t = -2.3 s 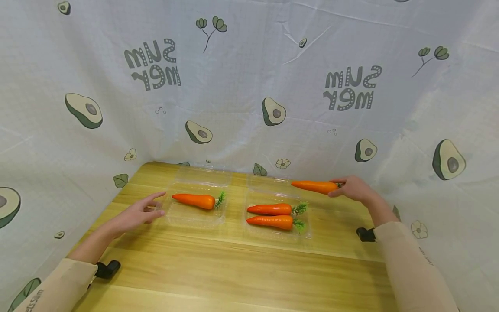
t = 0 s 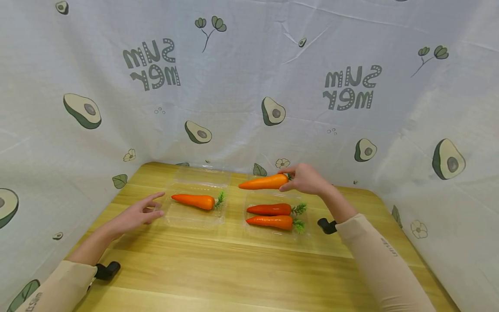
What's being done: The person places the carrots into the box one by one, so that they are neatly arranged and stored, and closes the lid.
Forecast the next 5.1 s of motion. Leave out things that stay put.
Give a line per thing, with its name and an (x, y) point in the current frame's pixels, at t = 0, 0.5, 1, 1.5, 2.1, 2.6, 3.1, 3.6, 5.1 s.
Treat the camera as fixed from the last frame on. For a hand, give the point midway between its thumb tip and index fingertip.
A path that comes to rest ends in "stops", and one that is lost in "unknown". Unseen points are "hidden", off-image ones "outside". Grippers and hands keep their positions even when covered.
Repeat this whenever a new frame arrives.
light orange carrot: (267, 182) (252, 186) (237, 190) (223, 197) (213, 207) (207, 212) (204, 214) (201, 214) (194, 216)
right hand: (286, 184) (272, 187) (257, 190) (245, 195) (233, 205) (227, 211) (223, 215) (226, 217) (219, 219)

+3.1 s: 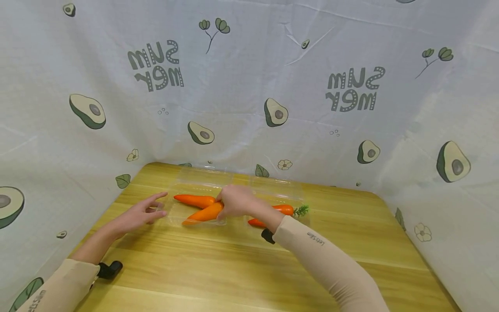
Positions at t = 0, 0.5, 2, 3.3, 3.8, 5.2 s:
light orange carrot: (206, 214) (204, 215) (196, 216) stops
left hand: (174, 203) (174, 204) (174, 204) (174, 204) (174, 202) (181, 178)
right hand: (225, 216) (228, 217) (221, 219) (213, 218) (213, 218) (227, 179)

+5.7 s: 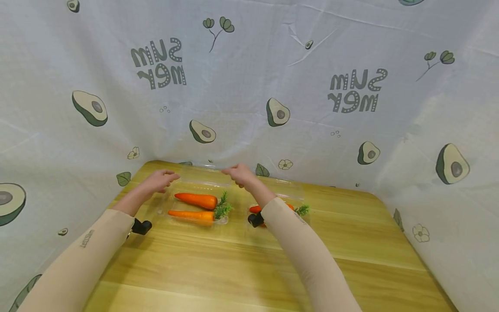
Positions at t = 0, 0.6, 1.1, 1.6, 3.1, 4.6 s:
right hand: (230, 173) (239, 173) (241, 173) (238, 179) (239, 184) (240, 180)

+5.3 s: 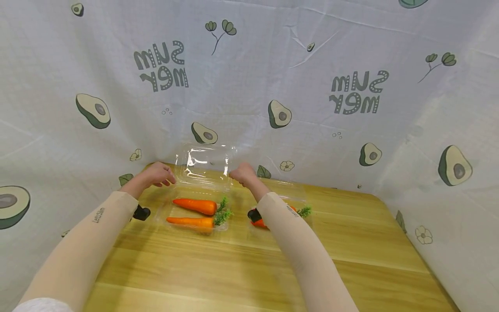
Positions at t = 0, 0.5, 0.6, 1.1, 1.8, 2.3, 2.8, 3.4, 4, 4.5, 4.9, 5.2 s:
clear plastic clamshell box: (198, 196) (198, 195) (198, 195) (197, 196) (196, 197) (195, 198) (194, 200) (193, 203) stops
left hand: (181, 183) (181, 181) (180, 180) (179, 173) (177, 167) (173, 166) (169, 168) (163, 174) (165, 188) (166, 197) (166, 207) (167, 210)
right hand: (243, 177) (244, 177) (244, 177) (242, 178) (242, 179) (240, 184) (237, 183) (238, 183) (234, 193) (233, 199) (233, 204) (232, 206)

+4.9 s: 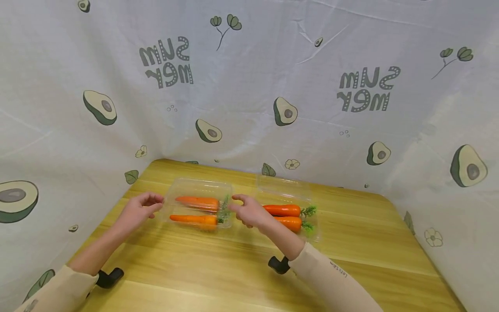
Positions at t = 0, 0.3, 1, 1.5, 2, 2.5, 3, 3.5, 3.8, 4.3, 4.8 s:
left hand: (171, 204) (171, 207) (169, 217) (172, 221) (172, 221) (172, 222) (171, 223) (171, 221) (171, 220) (171, 219) (172, 216)
right hand: (237, 202) (236, 204) (238, 212) (238, 218) (234, 225) (231, 226) (231, 227) (230, 226) (232, 226) stops

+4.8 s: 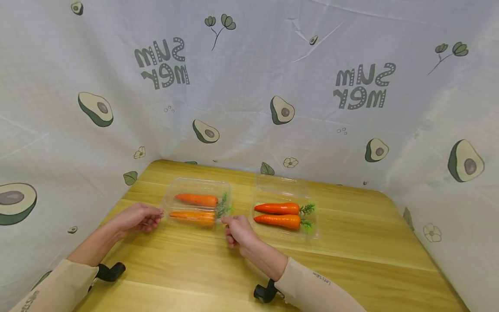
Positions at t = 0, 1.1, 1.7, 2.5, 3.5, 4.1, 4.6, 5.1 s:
left hand: (171, 217) (170, 206) (173, 189) (221, 186) (264, 184) (273, 179) stops
right hand: (230, 221) (225, 219) (232, 222) (253, 209) (281, 191) (293, 189) (301, 187) (310, 186)

